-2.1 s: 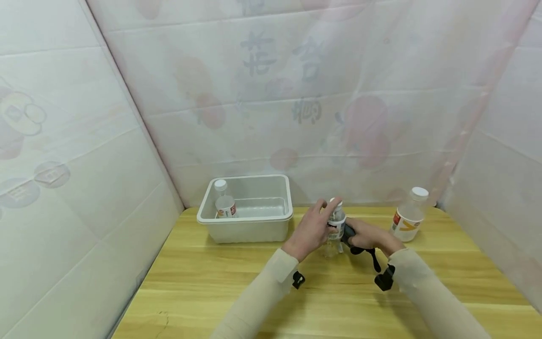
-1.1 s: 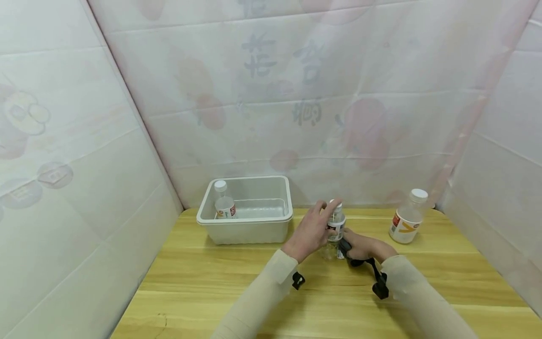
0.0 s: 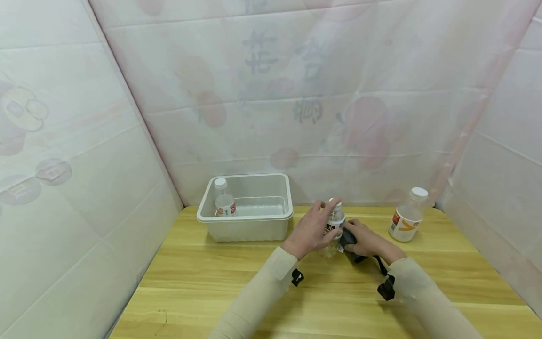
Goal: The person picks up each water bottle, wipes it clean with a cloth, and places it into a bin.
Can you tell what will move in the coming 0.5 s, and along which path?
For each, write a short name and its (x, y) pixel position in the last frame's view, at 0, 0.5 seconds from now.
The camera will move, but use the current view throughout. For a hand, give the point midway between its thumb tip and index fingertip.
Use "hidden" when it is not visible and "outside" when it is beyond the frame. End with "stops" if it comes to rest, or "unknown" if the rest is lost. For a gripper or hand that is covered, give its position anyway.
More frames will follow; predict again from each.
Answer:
right hand: (350, 236) (354, 225)

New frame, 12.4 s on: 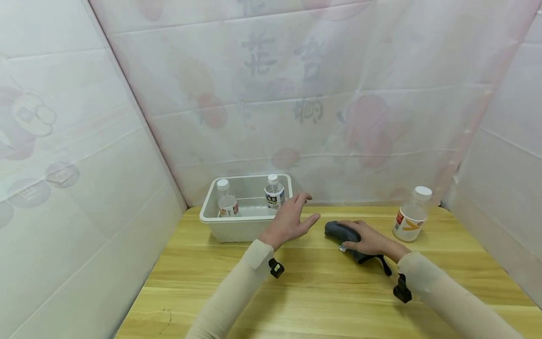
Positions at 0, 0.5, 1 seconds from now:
dark gray cloth: (349, 238) (348, 239) (360, 241)
left hand: (325, 207) (328, 208) (338, 207)
right hand: (348, 234) (351, 236) (366, 237)

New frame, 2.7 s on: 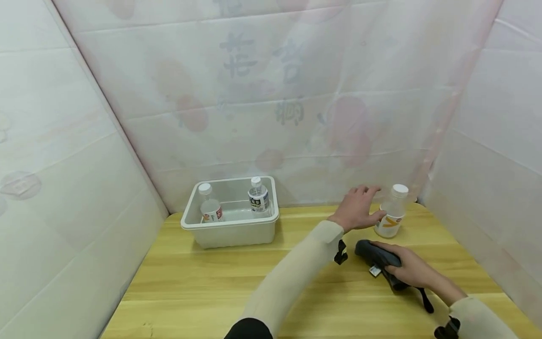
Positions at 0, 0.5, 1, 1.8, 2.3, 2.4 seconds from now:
water bottle with red and orange label: (391, 213) (391, 213) (391, 213) (391, 215) (369, 214) (366, 214)
dark gray cloth: (381, 259) (396, 265) (402, 268) (401, 264) (402, 257) (401, 255)
left hand: (395, 200) (412, 197) (415, 201) (408, 203) (392, 196) (388, 195)
right hand: (387, 257) (399, 262) (406, 264) (405, 262) (406, 254) (405, 251)

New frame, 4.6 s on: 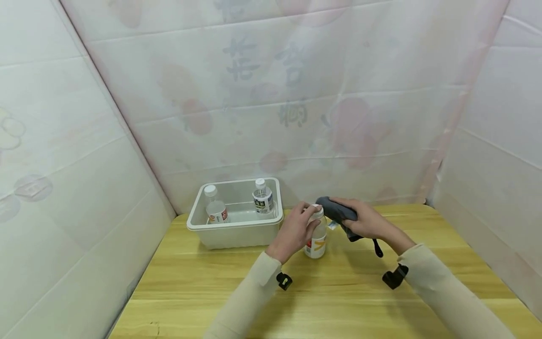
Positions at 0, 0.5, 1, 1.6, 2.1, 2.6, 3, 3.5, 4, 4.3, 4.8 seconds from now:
dark gray cloth: (340, 214) (336, 214) (333, 218) (332, 224) (331, 229) (330, 231) (331, 233) (332, 236) (334, 241) (334, 246) (334, 248)
right hand: (345, 210) (341, 209) (335, 213) (330, 215) (333, 208) (332, 211) (333, 212) (335, 215) (335, 220) (336, 224) (336, 226)

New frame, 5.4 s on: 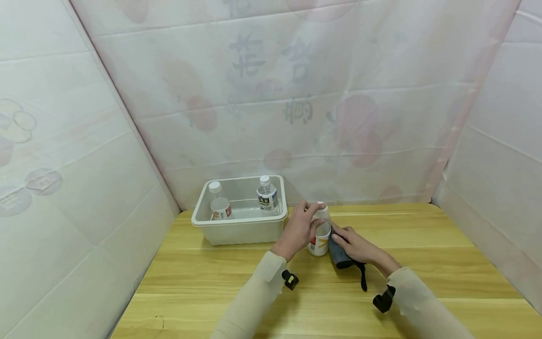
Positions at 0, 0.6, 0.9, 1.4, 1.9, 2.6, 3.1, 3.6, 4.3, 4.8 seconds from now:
dark gray cloth: (339, 251) (340, 256) (341, 256) (346, 237) (345, 223) (341, 224) (340, 228) (341, 235) (341, 244) (341, 248)
right hand: (341, 229) (338, 232) (339, 235) (346, 220) (346, 207) (342, 207) (339, 209) (341, 214) (342, 223) (341, 229)

